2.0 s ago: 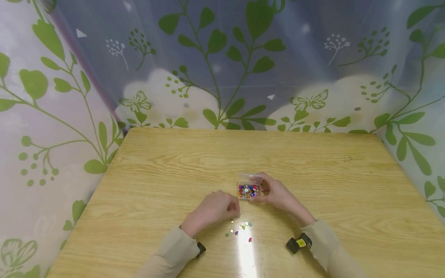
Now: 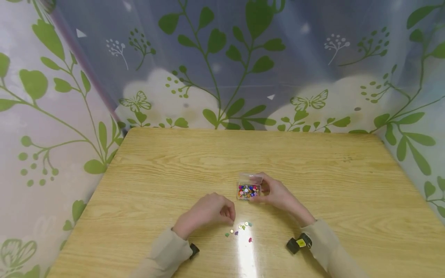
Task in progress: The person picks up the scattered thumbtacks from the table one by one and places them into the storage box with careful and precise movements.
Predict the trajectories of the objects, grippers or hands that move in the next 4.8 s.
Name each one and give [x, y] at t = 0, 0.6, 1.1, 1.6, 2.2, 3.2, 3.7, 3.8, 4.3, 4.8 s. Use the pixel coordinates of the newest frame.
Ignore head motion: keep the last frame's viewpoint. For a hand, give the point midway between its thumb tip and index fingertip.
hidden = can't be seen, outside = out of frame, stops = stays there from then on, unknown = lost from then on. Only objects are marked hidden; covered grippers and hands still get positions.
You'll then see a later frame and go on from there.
gold thumbtack: [232, 222] [230, 208] [231, 203] [244, 187] hidden hidden hidden hidden hidden hidden
green thumbtack: [227, 235] [227, 235] [227, 235] [227, 235] [227, 235] [228, 234] [227, 217] [227, 213] [236, 197] [248, 187]
left hand: [231, 217] [230, 202] [232, 200] [244, 184] [235, 189] [227, 227] [226, 212] [226, 208] [235, 193] [247, 184]

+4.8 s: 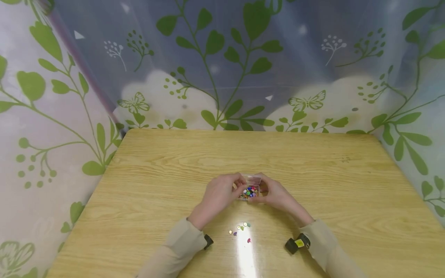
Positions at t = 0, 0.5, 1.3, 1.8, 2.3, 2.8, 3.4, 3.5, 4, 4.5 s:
teal thumbtack: [249, 225] [249, 225] [248, 220] [243, 194] [241, 187] hidden hidden hidden hidden hidden
magenta thumbtack: [249, 241] [249, 241] [249, 241] [249, 241] [249, 241] [249, 241] [251, 240] [252, 239] [247, 208] [243, 186]
left hand: [245, 184] [244, 205] [248, 211] [243, 190] [242, 184] [252, 222] [250, 235] [250, 234] [247, 203] [243, 184]

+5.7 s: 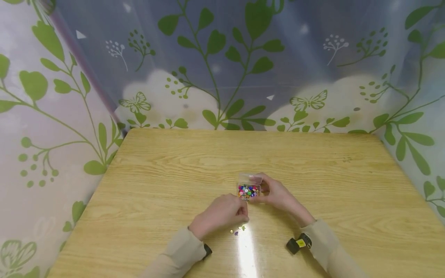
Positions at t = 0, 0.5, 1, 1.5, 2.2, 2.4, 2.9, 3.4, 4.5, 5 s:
gold thumbtack: [246, 221] [241, 199] [247, 185] hidden hidden hidden hidden hidden hidden hidden
yellow-green thumbtack: [243, 229] [243, 229] [243, 229] [243, 229] [245, 224] [243, 211] [241, 194] [245, 185] hidden hidden
gold thumbtack: [240, 227] [240, 227] [240, 227] [240, 227] [240, 227] [240, 227] [240, 227] [240, 227] [241, 223] [237, 203]
left hand: [246, 214] [241, 196] [247, 183] [244, 205] [244, 216] [244, 206] [242, 191] [245, 182] [240, 217] [237, 199]

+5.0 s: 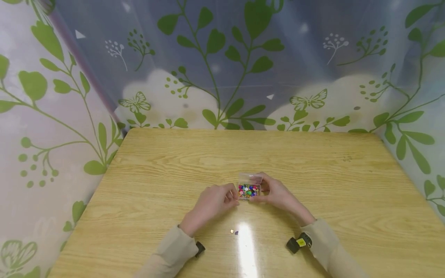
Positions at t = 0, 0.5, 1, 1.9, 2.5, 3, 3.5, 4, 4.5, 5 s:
gold thumbtack: [237, 202] [243, 186] hidden hidden hidden hidden hidden hidden hidden hidden
purple thumbtack: [236, 232] [236, 232] [236, 232] [240, 230] [238, 211] [249, 187] hidden hidden hidden hidden
gold thumbtack: [232, 231] [232, 231] [232, 231] [232, 231] [232, 231] [232, 231] [232, 231] [233, 231] [234, 232] [240, 205]
left hand: [237, 199] [244, 184] [242, 189] [240, 223] [239, 206] [249, 185] [247, 183] [237, 222] [234, 225] [239, 200]

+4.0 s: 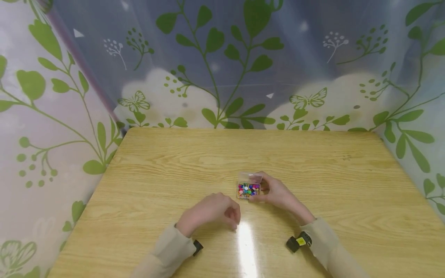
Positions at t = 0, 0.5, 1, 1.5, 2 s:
gold thumbtack: [233, 230] [234, 231] [239, 204] [252, 183] hidden
left hand: [237, 221] [234, 224] [239, 199] [250, 182] [253, 175]

